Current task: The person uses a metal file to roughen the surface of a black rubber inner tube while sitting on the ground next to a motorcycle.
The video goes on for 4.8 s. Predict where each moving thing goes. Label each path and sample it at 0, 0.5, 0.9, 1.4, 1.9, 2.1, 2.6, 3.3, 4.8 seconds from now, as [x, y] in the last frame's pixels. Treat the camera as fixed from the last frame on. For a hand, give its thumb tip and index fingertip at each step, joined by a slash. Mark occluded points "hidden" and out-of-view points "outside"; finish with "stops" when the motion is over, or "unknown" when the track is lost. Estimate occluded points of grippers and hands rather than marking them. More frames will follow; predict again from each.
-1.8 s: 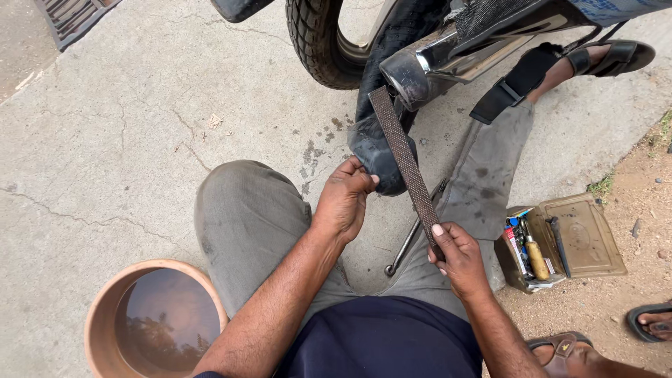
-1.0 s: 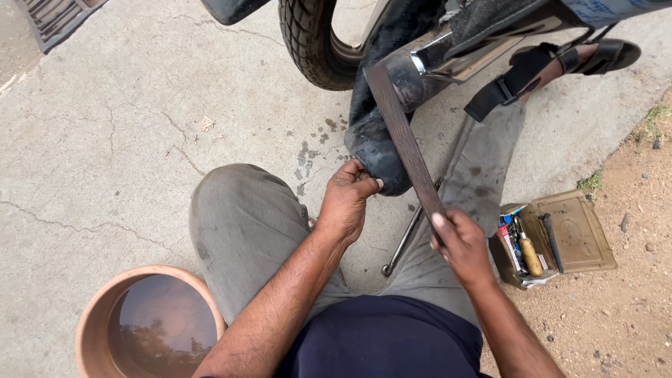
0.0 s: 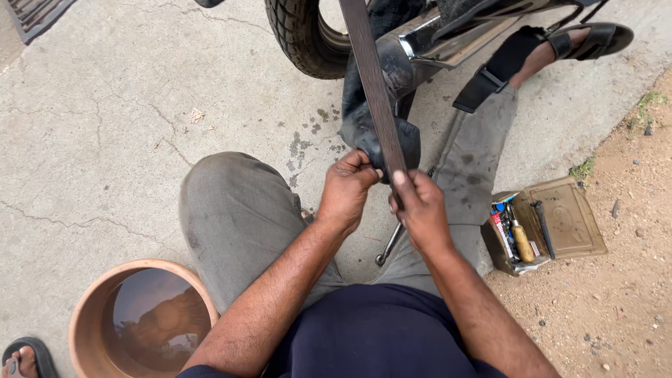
flat metal file: [378, 102] [388, 144] [422, 222] [415, 182] [412, 123] [421, 214] [421, 195] [412, 208] [422, 203]
black rubber inner tube: [365, 124] [367, 129] [379, 130] [371, 126] [379, 127] [378, 124] [372, 131] [372, 124] [368, 132]
right hand: [400, 179]/[396, 191] [409, 212]/[406, 225] [446, 264]/[441, 274] [443, 242]/[436, 246] [433, 191]/[427, 202] [450, 258]/[444, 270] [447, 249]/[441, 258] [435, 256]/[429, 264] [450, 261]/[446, 271]

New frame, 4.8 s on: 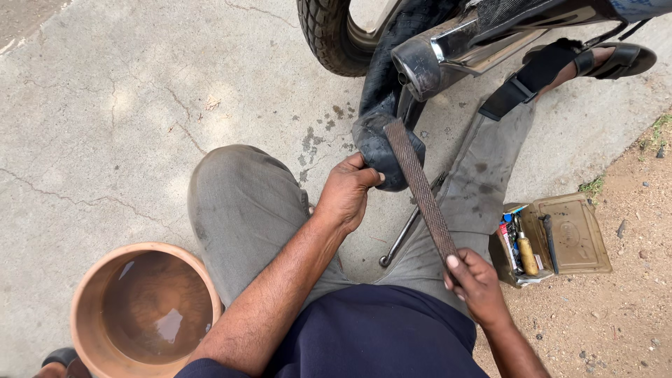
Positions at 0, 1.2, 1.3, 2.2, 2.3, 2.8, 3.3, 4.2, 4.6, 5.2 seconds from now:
flat metal file: [425, 202] [429, 184] [430, 205] [395, 101] [409, 109] [400, 99] [411, 132] [428, 181] [393, 119] [394, 109]
black rubber inner tube: [377, 126] [376, 128] [379, 125] [374, 128] [376, 126] [377, 125] [360, 137] [380, 131] [375, 139] [377, 138]
left hand: [382, 177]/[387, 160] [384, 175]/[391, 152] [384, 177]/[390, 152] [380, 176]/[387, 154] [382, 175]/[388, 151] [390, 177]/[396, 156] [404, 151]/[404, 148] [384, 185]/[390, 165] stops
right hand: [450, 261]/[446, 271] [455, 243]/[450, 253] [451, 255]/[443, 261] [420, 178]/[413, 187] [434, 194]/[430, 205] [423, 172]/[418, 183] [363, 162]/[367, 156] [452, 247]/[457, 218] [418, 196]/[425, 168] [417, 191]/[423, 163]

